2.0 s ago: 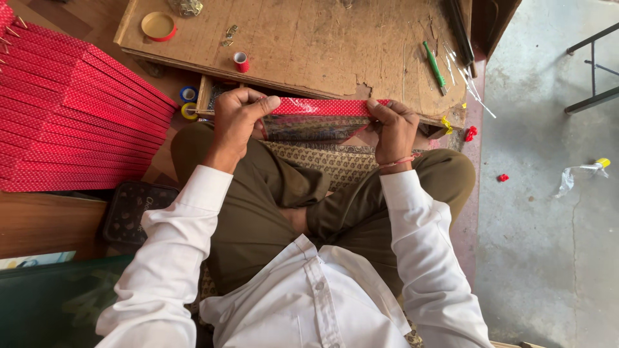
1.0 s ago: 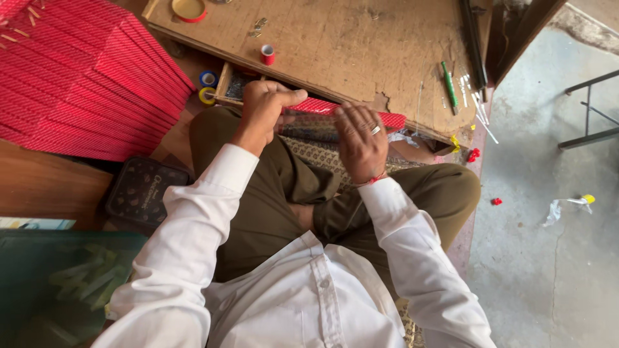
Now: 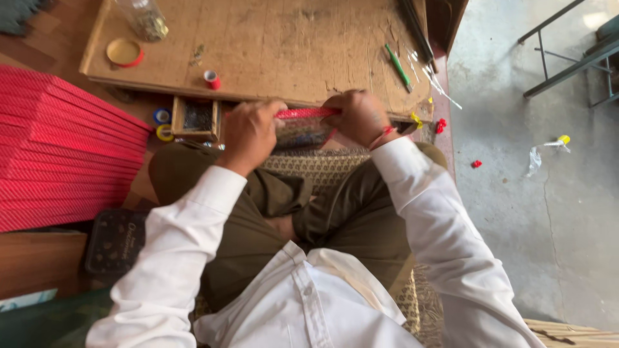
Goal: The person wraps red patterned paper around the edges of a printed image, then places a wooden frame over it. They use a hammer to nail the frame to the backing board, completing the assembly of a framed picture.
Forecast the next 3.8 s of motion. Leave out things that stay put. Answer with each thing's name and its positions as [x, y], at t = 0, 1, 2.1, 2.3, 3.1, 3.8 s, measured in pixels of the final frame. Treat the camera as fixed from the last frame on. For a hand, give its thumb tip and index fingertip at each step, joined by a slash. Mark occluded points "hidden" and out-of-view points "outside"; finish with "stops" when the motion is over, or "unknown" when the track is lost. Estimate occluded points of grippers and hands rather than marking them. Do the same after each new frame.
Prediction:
deity picture with red patterned border: [305, 129] [233, 127] [250, 121] [249, 120] [293, 96] [249, 79]
left hand: [275, 116]/[283, 107] [263, 94]/[259, 96] [229, 114]/[221, 100] [193, 114]/[184, 104] [222, 82]/[231, 91] [132, 149]/[148, 141]
right hand: [326, 121]/[326, 110] [259, 115]/[268, 72] [261, 90]/[261, 86] [277, 90]/[276, 87] outside/[370, 14] [359, 5]/[332, 5]

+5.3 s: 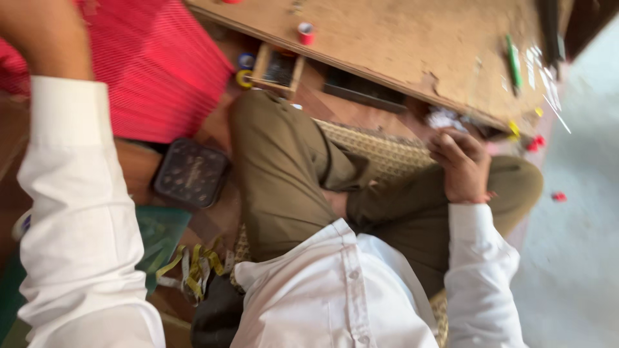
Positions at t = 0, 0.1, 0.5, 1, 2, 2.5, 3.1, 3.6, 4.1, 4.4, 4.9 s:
dark metal block: [364, 91] [364, 91] [362, 90] [371, 95] [382, 89] [378, 90] [388, 94] [362, 90] [346, 85] stops
right hand: [445, 138]/[440, 134] [445, 140]/[441, 136] [448, 160]/[448, 154] [395, 105]/[423, 93] [417, 87]/[434, 95] [463, 103]/[462, 112] [488, 71]/[487, 79] [570, 240]/[588, 247] outside outside outside

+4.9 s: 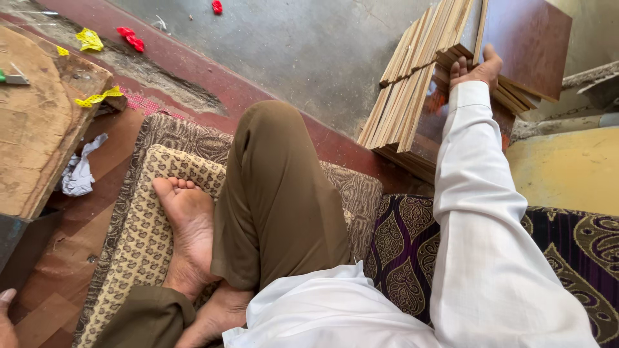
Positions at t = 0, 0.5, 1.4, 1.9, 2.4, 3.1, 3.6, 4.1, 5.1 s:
wooden framed picture with brown backing: [479, 29] outside outside outside outside outside outside outside outside
left hand: [19, 268]/[28, 275] [16, 280]/outside outside outside outside outside outside outside unknown
right hand: [486, 54]/[478, 57] outside [63, 244]/[23, 253] [132, 272]/[119, 274] [122, 279]/[111, 279] [68, 322]/[63, 320] [65, 224]/[54, 215] outside unknown

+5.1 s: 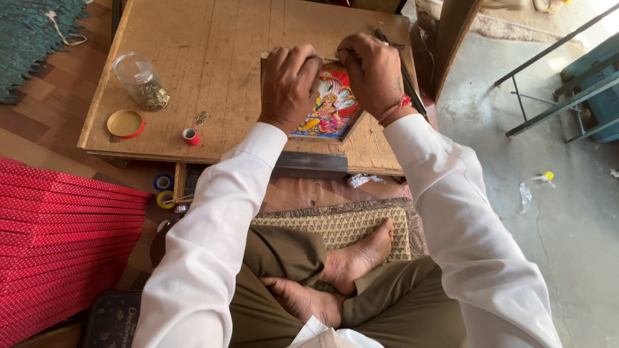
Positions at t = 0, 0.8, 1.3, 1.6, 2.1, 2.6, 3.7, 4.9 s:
wooden framed picture with brown backing: [321, 100] [323, 100] [327, 97] [329, 97] [328, 98] [321, 98] [328, 107] [295, 134]
left hand: [318, 71]/[318, 63] [318, 69]/[319, 60] [315, 67]/[318, 62] [316, 64]/[318, 60] [312, 67]/[317, 61] [315, 68]/[319, 63] [302, 130]/[313, 127] [206, 193]/[203, 192]
right hand: [347, 51]/[345, 49] [345, 54]/[339, 59] [344, 48]/[336, 51] [336, 47]/[333, 46] [338, 46]/[330, 51] [330, 52]/[323, 49] [331, 235]/[331, 229] [420, 101]/[423, 104]

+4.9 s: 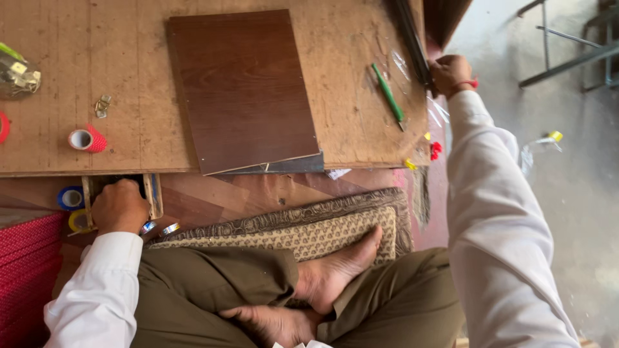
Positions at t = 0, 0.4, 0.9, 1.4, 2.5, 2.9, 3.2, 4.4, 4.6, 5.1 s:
small hammer with wooden handle: [424, 48] [451, 35] [347, 195] [340, 205] [307, 201] [306, 200] [305, 201] [309, 201] [310, 198] [318, 187]
left hand: [141, 197]/[137, 194] [132, 196]/[129, 195] [211, 184]/[212, 187] [257, 156]/[258, 158] [253, 155]/[250, 144] [261, 160]/[259, 162] [258, 160]/[259, 163] [259, 158]/[260, 162] [258, 159]/[257, 163] [248, 159]/[245, 160]
right hand: [425, 57]/[428, 60] [447, 49]/[447, 45] [344, 256]/[348, 253] [340, 258]/[338, 254] [320, 252]/[309, 255] [319, 248]/[308, 253] [317, 250]/[308, 254] [322, 258]/[328, 246] [325, 257]/[331, 244] [331, 255]/[336, 240]

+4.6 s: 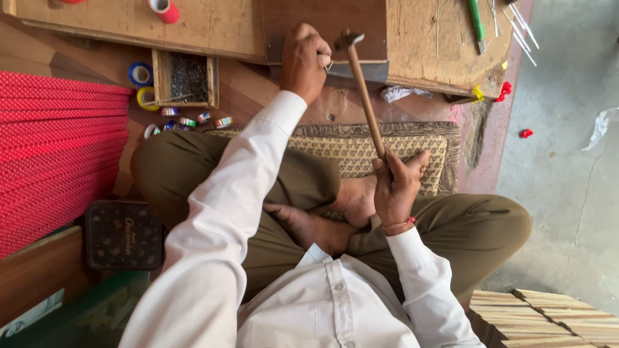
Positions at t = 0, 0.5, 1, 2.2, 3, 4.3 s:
wooden framed picture with brown backing: [326, 17] [326, 17] [326, 17] outside outside hidden
small hammer with wooden handle: [367, 104] [379, 92] [359, 107] [398, 138] [392, 134] [404, 177]
left hand: [322, 54]/[322, 56] [313, 52]/[311, 49] [311, 52]/[310, 46] [343, 67]/[339, 63] outside [313, 136]/[311, 123]
right hand: [375, 159]/[384, 147] [383, 155]/[391, 142] [380, 156]/[388, 145] [390, 168]/[379, 165] [384, 166]/[374, 165] outside

